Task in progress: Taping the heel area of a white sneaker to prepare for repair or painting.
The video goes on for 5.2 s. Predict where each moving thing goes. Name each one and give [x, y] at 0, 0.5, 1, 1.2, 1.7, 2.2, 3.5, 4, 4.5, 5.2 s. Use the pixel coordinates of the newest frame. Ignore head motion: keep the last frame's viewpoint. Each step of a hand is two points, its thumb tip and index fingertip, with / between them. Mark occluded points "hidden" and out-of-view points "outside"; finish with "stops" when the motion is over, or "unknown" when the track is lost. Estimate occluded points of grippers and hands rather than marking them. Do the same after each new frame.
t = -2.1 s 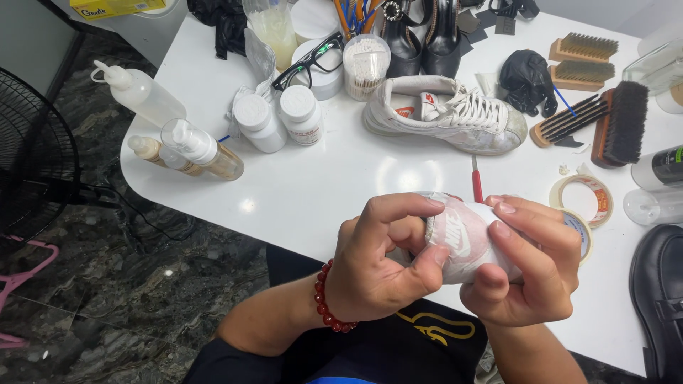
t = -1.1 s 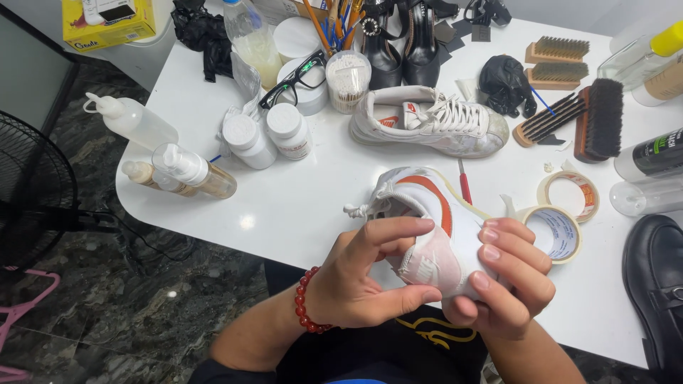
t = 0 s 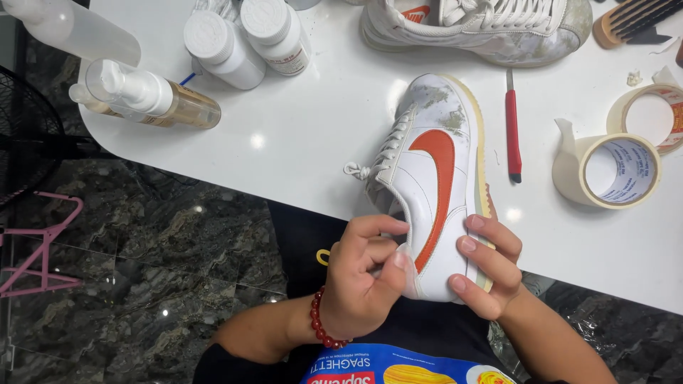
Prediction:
white sneaker with orange swoosh: [435, 187] [450, 172] [452, 167] [453, 165] [455, 160] [452, 157] [444, 161] [444, 158] [447, 154] [453, 152]
left hand: [400, 258]/[396, 225] [412, 237]/[412, 196] [407, 241]/[416, 184] [408, 236]/[420, 187] [406, 247]/[417, 179] [402, 242]/[398, 157] [395, 257]/[392, 171] [397, 255]/[392, 169] [396, 256]/[393, 170] [410, 264]/[406, 173]
right hand: [429, 256]/[457, 277] [428, 239]/[452, 264] [427, 240]/[449, 268] [430, 241]/[450, 269] [426, 235]/[447, 266] [424, 235]/[439, 261] [417, 242]/[431, 262] [417, 243]/[432, 263] [418, 238]/[435, 259] [430, 237]/[446, 253]

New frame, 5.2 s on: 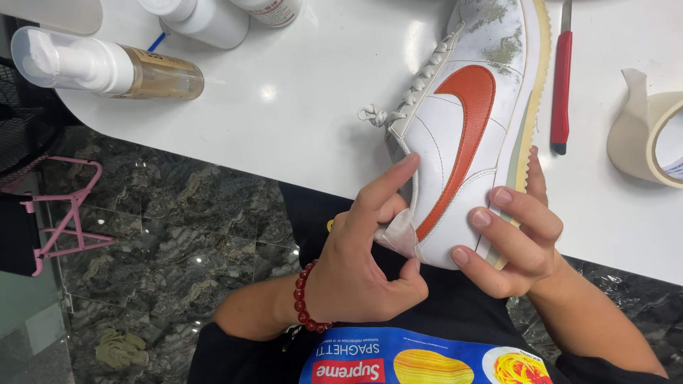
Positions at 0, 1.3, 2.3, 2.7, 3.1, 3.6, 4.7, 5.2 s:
white sneaker with orange swoosh: [470, 124] [458, 130] [467, 127] [483, 122] [493, 168] [495, 131] [473, 167] [647, 109]
red utility knife: [562, 81] [562, 81] [562, 81] [562, 81] [565, 72] [597, 84] outside outside
left hand: [410, 261]/[403, 158] [409, 258]/[398, 159] [423, 251]/[434, 167] [414, 238]/[465, 178] [411, 246]/outside [413, 199]/[502, 2] [466, 95]/[530, 30] [486, 203]/[416, 145]
right hand: [440, 223]/[455, 249] [442, 225]/[454, 244] [438, 223]/[472, 225] [431, 234]/[495, 221] [585, 98]/[588, 53] [585, 136]/[588, 128] outside outside

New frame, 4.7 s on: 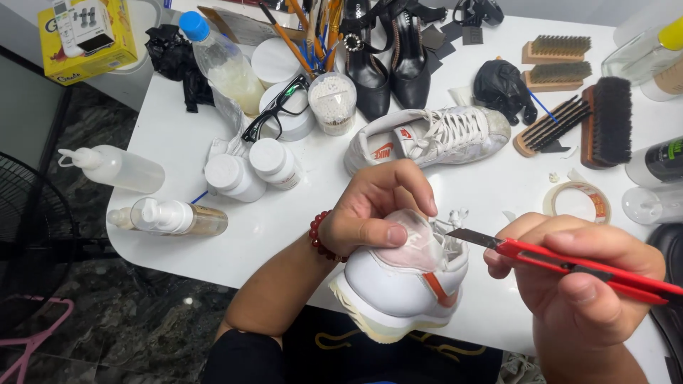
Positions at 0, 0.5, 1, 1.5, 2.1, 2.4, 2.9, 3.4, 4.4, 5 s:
white sneaker with orange swoosh: [403, 272] [450, 247] [450, 173] [406, 172] [400, 204] [399, 213] [403, 236] [389, 243] [378, 244] [381, 242]
red utility knife: [576, 269] [598, 301] [579, 237] [609, 312] [561, 307] [558, 302] [542, 303] [522, 317] [502, 331] [517, 330]
left hand: [394, 235]/[420, 205] [405, 288]/[371, 261] [420, 298]/[381, 252] [446, 291]/[427, 211] [454, 311]/[412, 250] [457, 320]/[412, 258] [420, 303]/[409, 277] [420, 307]/[402, 289] [428, 310]/[402, 297] [419, 312]/[399, 302]
right hand: [578, 279]/[558, 233] [601, 324]/[604, 279] [507, 243]/[550, 178] [624, 328]/[597, 273] [532, 306]/[546, 283] [525, 301]/[547, 278] [512, 300]/[532, 278] [499, 308]/[517, 288] [498, 331]/[517, 322] [517, 334]/[534, 321]

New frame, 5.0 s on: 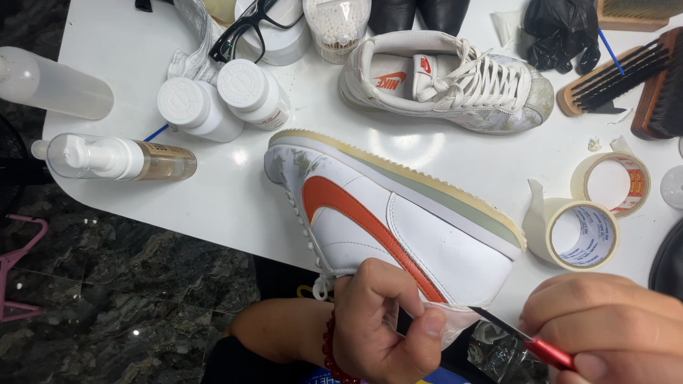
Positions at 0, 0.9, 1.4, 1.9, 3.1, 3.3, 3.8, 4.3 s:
white sneaker with orange swoosh: [390, 222] [404, 222] [402, 218] [404, 217] [414, 219] stops
red utility knife: [553, 355] [556, 299] [550, 296] [546, 281] [556, 323] [551, 312] stops
left hand: [429, 313]/[406, 299] [412, 308]/[408, 288] [412, 319]/[408, 300] [418, 321]/[414, 307] [419, 325]/[417, 303] [431, 351]/[416, 304] [442, 356]/[415, 306] [442, 360]/[416, 308]
right hand: [551, 357]/[579, 350] [513, 313]/[530, 299] [509, 311]/[527, 300] [498, 305]/[522, 296] [518, 339]/[535, 322] [505, 327]/[531, 313] [496, 326]/[525, 311] [499, 329]/[527, 313]

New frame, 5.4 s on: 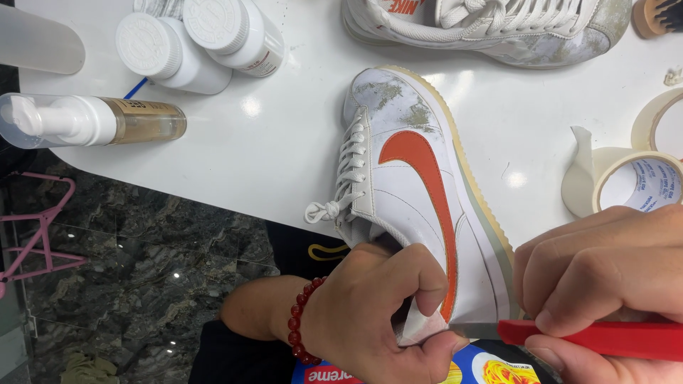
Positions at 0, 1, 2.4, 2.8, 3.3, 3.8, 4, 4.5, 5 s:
white sneaker with orange swoosh: [425, 192] [404, 203] [414, 186] [430, 189] [448, 195] [460, 212] [458, 216] stops
red utility knife: [592, 337] [533, 353] [526, 288] [539, 297] [564, 337] [590, 346] [584, 357] [589, 359] [590, 366]
left hand: [457, 351]/[424, 303] [399, 310]/[386, 285] [435, 300]/[419, 270] [444, 304]/[427, 281] [437, 294]/[409, 270] [436, 290]/[409, 264] [434, 294]/[401, 266] [430, 294]/[404, 262] [424, 290]/[397, 259]
right hand: [524, 340]/[559, 334] [530, 364]/[564, 344] [448, 305]/[497, 251] [451, 318]/[514, 262] [452, 340]/[547, 302] [473, 336]/[574, 305] [456, 343]/[572, 325] [467, 343]/[579, 330] [459, 327]/[570, 348]

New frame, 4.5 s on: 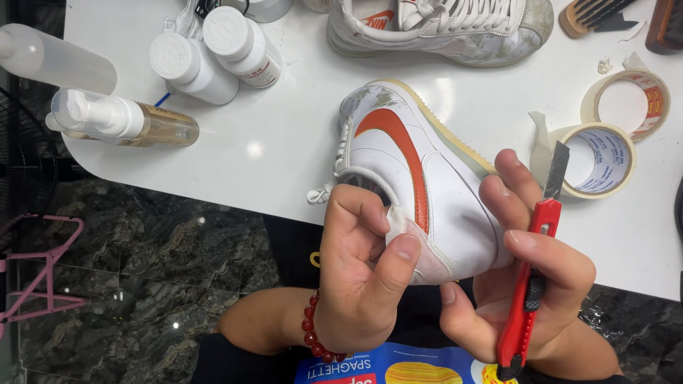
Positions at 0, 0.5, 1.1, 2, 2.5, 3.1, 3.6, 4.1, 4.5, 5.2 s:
white sneaker with orange swoosh: [418, 179] [420, 174] [409, 178] [397, 183] [405, 202] [404, 203] [405, 203] [408, 202] stops
red utility knife: [531, 267] [533, 272] [519, 270] [500, 273] [528, 335] [501, 342] [495, 339] [496, 345] stops
left hand: [406, 243]/[383, 222] [398, 235]/[376, 215] [387, 237]/[366, 221] [372, 238]/[360, 207] [403, 308]/[374, 246] [428, 321]/[382, 264] [433, 321]/[386, 268] [433, 322]/[388, 273] [416, 317]/[390, 268] [417, 318]/[390, 274]
right hand: [442, 287]/[512, 234] [435, 275]/[508, 248] [439, 269]/[507, 252] [401, 269]/[468, 252] [545, 364]/[574, 325] [506, 342]/[507, 329] [494, 346]/[512, 324] [494, 349]/[501, 343] [501, 343]/[501, 336] [502, 338]/[502, 335]

